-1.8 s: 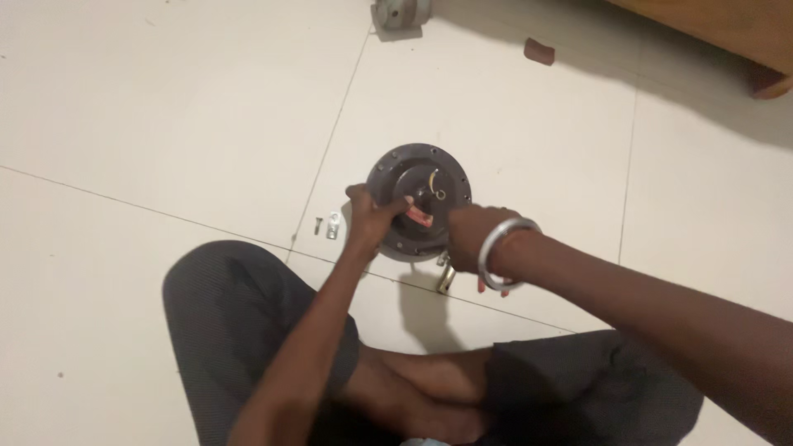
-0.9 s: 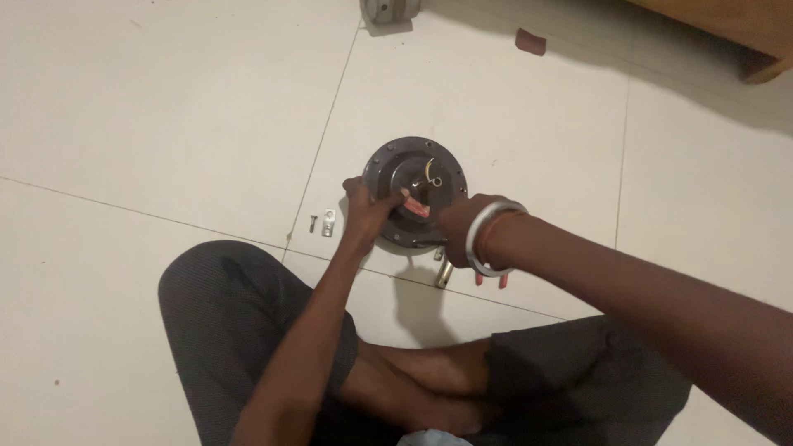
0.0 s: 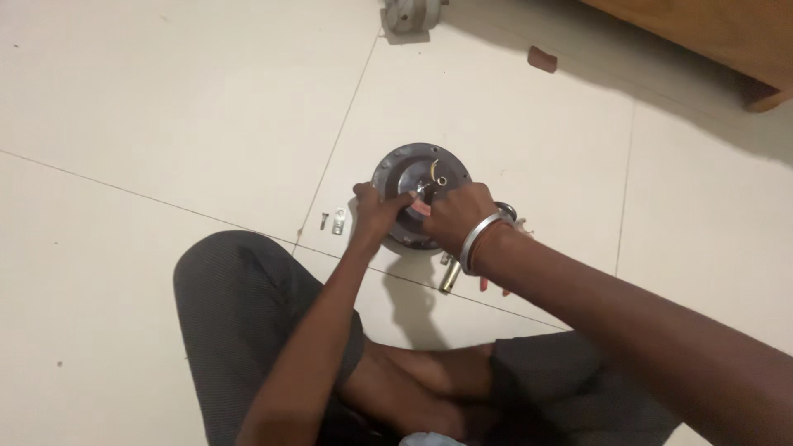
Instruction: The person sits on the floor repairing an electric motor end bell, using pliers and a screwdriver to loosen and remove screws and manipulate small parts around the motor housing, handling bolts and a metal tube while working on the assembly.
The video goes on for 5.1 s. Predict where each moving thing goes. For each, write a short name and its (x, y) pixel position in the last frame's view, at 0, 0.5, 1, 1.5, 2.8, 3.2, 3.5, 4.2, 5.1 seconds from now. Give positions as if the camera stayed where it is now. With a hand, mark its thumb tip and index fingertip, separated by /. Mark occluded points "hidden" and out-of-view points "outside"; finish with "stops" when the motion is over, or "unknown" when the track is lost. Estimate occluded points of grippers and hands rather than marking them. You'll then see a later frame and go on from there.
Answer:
round dark metal motor housing: (421, 198) (421, 199) (419, 195) (403, 194) stops
black loop-handled screwdriver: (465, 219) (462, 211) (448, 204) (430, 195) (421, 203) (412, 203) (413, 208) (421, 195) (424, 211)
left hand: (419, 187)/(379, 184) (426, 194)/(371, 187) (426, 239)/(423, 224) (418, 230)/(418, 221) (402, 223)/(409, 214) (407, 233)/(415, 217) (402, 220)/(406, 222) (405, 229)/(414, 216) (398, 234)/(394, 227)
right hand: (451, 234)/(451, 235) (443, 226)/(440, 226) (412, 230)/(428, 231) (418, 256)/(414, 249) (406, 214)/(419, 215) (411, 220)/(415, 212) (411, 219)/(418, 214) (415, 215)/(428, 190) (404, 225)/(422, 203)

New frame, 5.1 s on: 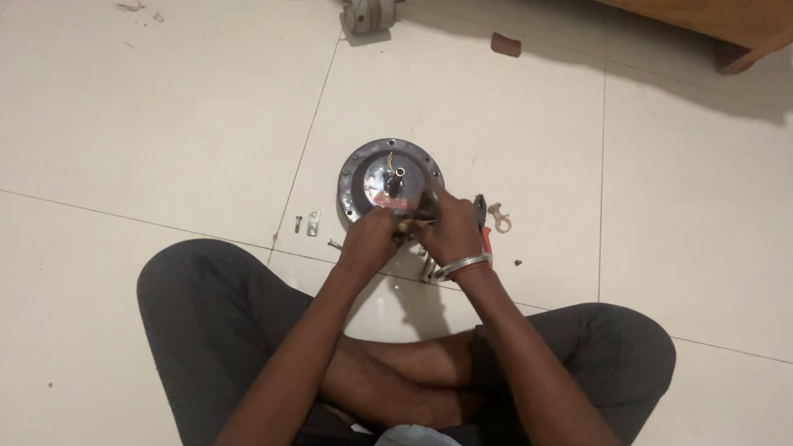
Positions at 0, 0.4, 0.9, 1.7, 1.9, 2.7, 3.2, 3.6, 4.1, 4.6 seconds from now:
black loop-handled screwdriver: (423, 209) (423, 212) (461, 284) (439, 317) (437, 317) (433, 315) (452, 245) (444, 229) (430, 228) (435, 223)
left hand: (400, 235)/(395, 229) (404, 239)/(404, 221) (408, 244)/(397, 229) (396, 245)/(391, 242) (395, 242)/(387, 239) (412, 242)/(416, 228) (354, 205)/(347, 217) (368, 220)/(350, 229) stops
right hand: (404, 225)/(420, 202) (406, 227)/(409, 214) (439, 295)/(445, 281) (420, 329)/(425, 313) (418, 330)/(424, 315) (416, 320)/(421, 310) (436, 239)/(437, 235) (425, 224)/(431, 218) (405, 224)/(415, 214) (425, 192)/(430, 192)

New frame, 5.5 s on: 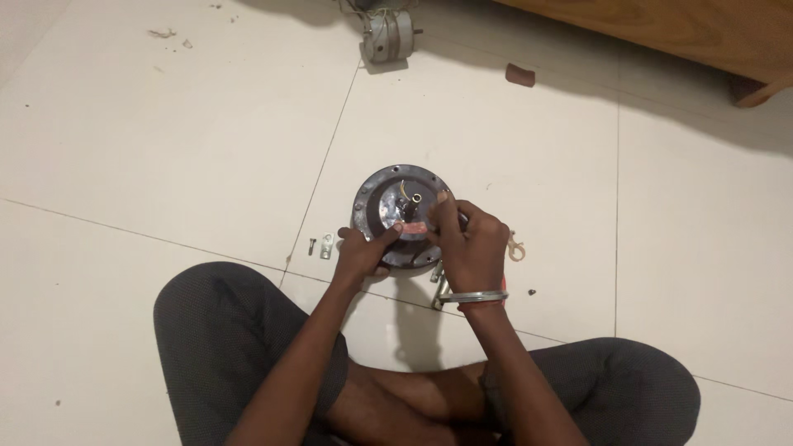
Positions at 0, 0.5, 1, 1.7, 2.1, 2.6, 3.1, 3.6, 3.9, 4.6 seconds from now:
black loop-handled screwdriver: (441, 238) (444, 238) (445, 236) (445, 242) (450, 246) (446, 252) (430, 262) (424, 264) (445, 255) (451, 251)
left hand: (398, 224)/(359, 237) (401, 225)/(363, 238) (402, 224)/(367, 232) (403, 226)/(367, 236) (404, 226)/(374, 240) (404, 222)/(370, 231) stops
right hand: (443, 194)/(432, 213) (444, 201)/(438, 218) (457, 197)/(438, 212) (462, 213)/(450, 230) (484, 210)/(458, 223) (456, 239)/(461, 252) (441, 254)/(442, 253) (445, 252)/(448, 252) (462, 241)/(470, 241) (463, 244)/(467, 260)

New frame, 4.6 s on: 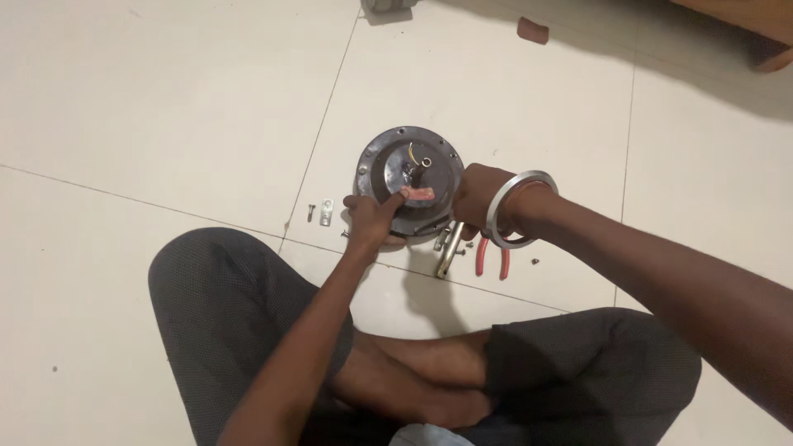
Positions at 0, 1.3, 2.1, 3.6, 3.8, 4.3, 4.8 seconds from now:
black loop-handled screwdriver: (446, 219) (442, 217) (443, 220) (439, 218) (437, 218) (433, 218) (432, 227)
right hand: (458, 212)/(462, 228) (455, 204)/(461, 216) (463, 225)/(463, 218) (457, 208)/(467, 213) (441, 210)/(453, 207) (433, 207)/(439, 200) (451, 217)/(429, 203)

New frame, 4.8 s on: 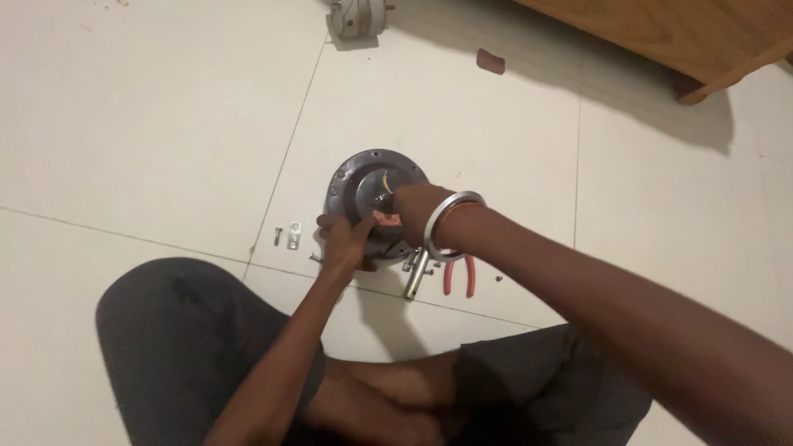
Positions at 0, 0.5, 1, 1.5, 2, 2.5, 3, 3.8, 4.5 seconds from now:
round dark metal motor housing: (378, 206) (379, 208) (386, 206) (386, 206) (381, 201) (367, 198) (351, 196) stops
black loop-handled screwdriver: (399, 242) (403, 245) (395, 248) (400, 241) (400, 213) (400, 185) (382, 222) (366, 201) (373, 218)
left hand: (378, 213)/(334, 217) (378, 218)/(339, 221) (383, 214)/(342, 219) (388, 211)/(361, 221) (381, 215)/(358, 229) (373, 229)/(370, 218) (364, 234)/(375, 226) (357, 230)/(361, 225) (363, 231)/(367, 227)
right hand: (417, 232)/(396, 218) (424, 240)/(407, 223) (415, 239)/(388, 222) (441, 247)/(438, 242) (400, 228)/(392, 207) (375, 224)/(383, 215) (368, 223)/(376, 215) (356, 229)/(372, 219) (360, 234)/(365, 208)

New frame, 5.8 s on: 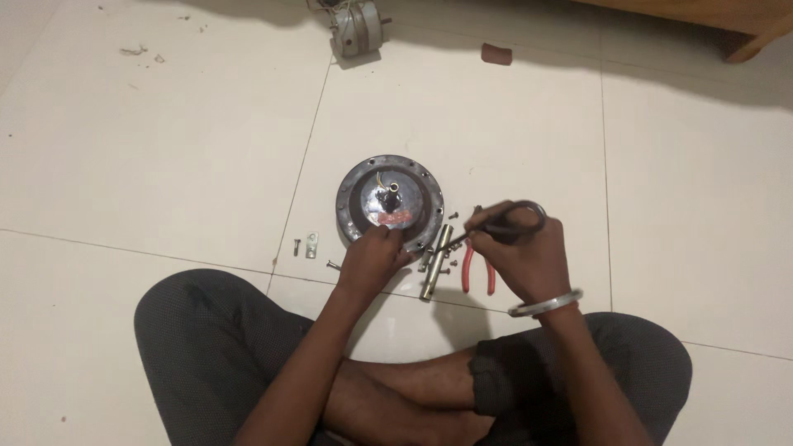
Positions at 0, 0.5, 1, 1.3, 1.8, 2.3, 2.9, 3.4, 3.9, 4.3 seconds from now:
black loop-handled screwdriver: (486, 228) (470, 273) (466, 275) (463, 277) (460, 281) (459, 285) (452, 286) (453, 280) (469, 273) (487, 273)
left hand: (405, 257)/(397, 245) (405, 253)/(392, 247) (401, 254)/(398, 249) (404, 251)/(388, 243) (396, 254)/(387, 242) (410, 261)/(399, 257) (408, 258)/(408, 248) (330, 207)/(331, 195) (337, 213)/(331, 214) (350, 220)/(324, 228)
right hand: (474, 235)/(474, 224) (472, 261)/(474, 258) (471, 266)/(472, 264) (467, 267)/(468, 269) (465, 268)/(467, 268) (465, 269)/(466, 269) (454, 279)/(457, 278) (454, 273)/(465, 267) (471, 264)/(476, 259) (482, 248)/(476, 255)

